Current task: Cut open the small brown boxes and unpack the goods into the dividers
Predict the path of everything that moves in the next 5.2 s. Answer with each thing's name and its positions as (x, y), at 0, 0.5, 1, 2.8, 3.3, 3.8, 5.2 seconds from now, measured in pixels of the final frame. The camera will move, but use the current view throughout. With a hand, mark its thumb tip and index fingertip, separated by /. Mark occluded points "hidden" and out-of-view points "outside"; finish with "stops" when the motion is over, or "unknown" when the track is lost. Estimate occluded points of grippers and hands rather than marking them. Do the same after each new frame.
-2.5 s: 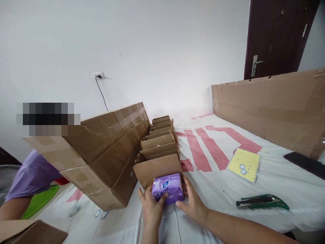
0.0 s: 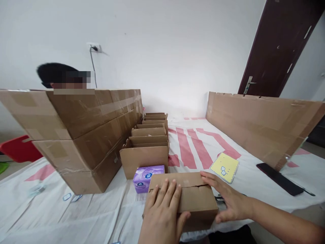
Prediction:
small brown cardboard box: (183, 200) (183, 200) (183, 200) (187, 202) (189, 201) (189, 200) (191, 209)
green utility knife: (220, 199) (228, 198) (202, 165) hidden (188, 184) (220, 168) hidden
left hand: (186, 212)/(184, 186) (184, 213)/(182, 189) (184, 209)/(181, 189) (174, 207)/(168, 190) (177, 208)/(172, 193) (177, 202)/(169, 185) (174, 224)/(184, 215)
right hand: (216, 221)/(202, 179) (226, 198)/(221, 196) (206, 167)/(196, 162) unknown

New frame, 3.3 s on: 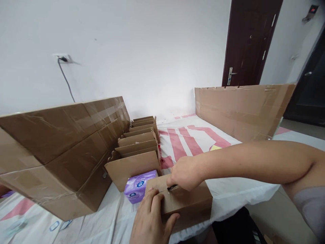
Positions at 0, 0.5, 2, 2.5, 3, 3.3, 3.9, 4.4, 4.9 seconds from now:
small brown cardboard box: (182, 201) (181, 200) (182, 209) (184, 209) (179, 207) (179, 205) (183, 209) (179, 199) (179, 199)
green utility knife: (175, 186) (205, 163) hidden hidden hidden hidden (241, 186) stops
yellow snack box: hidden hidden (182, 195) (182, 195) (182, 195) (182, 195) (181, 184) (169, 132) (160, 128)
left hand: (170, 210)/(163, 197) (168, 205)/(158, 190) (165, 228)/(174, 217) (161, 229)/(157, 202) unknown
right hand: (184, 184)/(174, 189) (207, 168)/(194, 166) (209, 187)/(214, 186) (211, 195)/(194, 175) (205, 198)/(196, 180) (201, 203)/(199, 182) (198, 178)/(193, 168) (181, 124)/(181, 122) unknown

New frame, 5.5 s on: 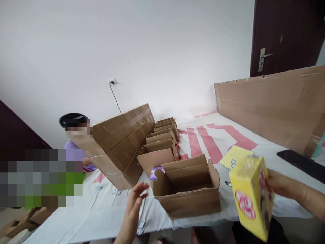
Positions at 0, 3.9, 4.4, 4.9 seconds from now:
yellow snack box: (251, 195) (155, 175) (157, 175) (158, 174)
left hand: (139, 195)/(143, 184) (157, 181)/(148, 178) (157, 182)/(144, 177) (158, 184)/(150, 178)
right hand: (268, 180)/(249, 182) (192, 212)/(189, 196) (186, 187)/(185, 182) unknown

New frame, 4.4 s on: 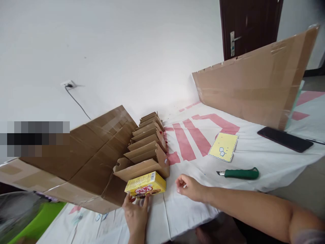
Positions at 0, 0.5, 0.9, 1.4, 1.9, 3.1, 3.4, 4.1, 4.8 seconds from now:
green utility knife: (239, 174) (239, 174) (239, 174) (239, 174) (239, 174) (239, 174) (239, 174) (239, 174) (187, 178)
small brown cardboard box with label: hidden hidden hidden hidden outside (94, 242) (94, 240) (152, 222) (173, 212)
left hand: (147, 193)/(131, 191) (149, 194)/(138, 191) (149, 194)/(139, 191) (149, 194)/(145, 195) (150, 194)/(145, 193) (49, 238)/(57, 235) (70, 235)/(69, 233) (122, 220)/(123, 207) (142, 215)/(141, 197)

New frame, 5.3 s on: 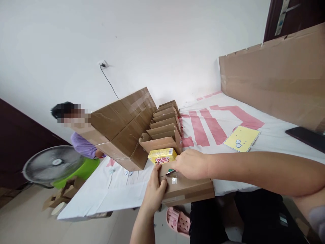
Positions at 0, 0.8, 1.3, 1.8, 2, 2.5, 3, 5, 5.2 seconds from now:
green utility knife: (174, 171) (224, 154) (230, 158) (237, 163) stops
left hand: (163, 178)/(161, 164) (163, 177)/(163, 164) (164, 177)/(163, 164) (164, 177)/(163, 165) (163, 177)/(163, 165) (164, 177)/(163, 165) (164, 175)/(162, 164) stops
right hand: (179, 169)/(174, 170) (225, 155)/(217, 152) (195, 158)/(191, 157) (176, 171)/(177, 172) (179, 169)/(179, 170) (194, 169)/(194, 172) (221, 181)/(223, 184) (216, 182)/(209, 176) (216, 180)/(209, 175)

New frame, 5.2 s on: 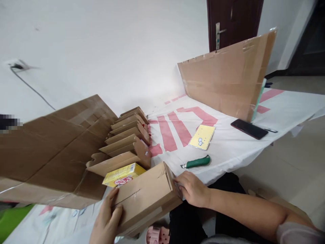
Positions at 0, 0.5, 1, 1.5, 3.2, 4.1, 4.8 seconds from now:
small brown cardboard box with label: (147, 199) (147, 199) (145, 201) (146, 199) (149, 202) (133, 199) (133, 199)
pink and white wipes pack: hidden hidden (140, 194) (140, 194) (149, 201) (141, 127) (138, 132)
left hand: (119, 201)/(119, 189) (113, 203)/(110, 193) (113, 229)/(114, 216) (119, 222)/(122, 220) (111, 232)/(121, 236) (114, 164)/(109, 151) (135, 130)/(127, 126)
right hand: (181, 186)/(174, 182) (181, 184)/(179, 183) (182, 185)/(180, 185) (182, 184)/(180, 185) (152, 197)/(143, 202) (143, 127)/(150, 118) (141, 137)/(144, 128)

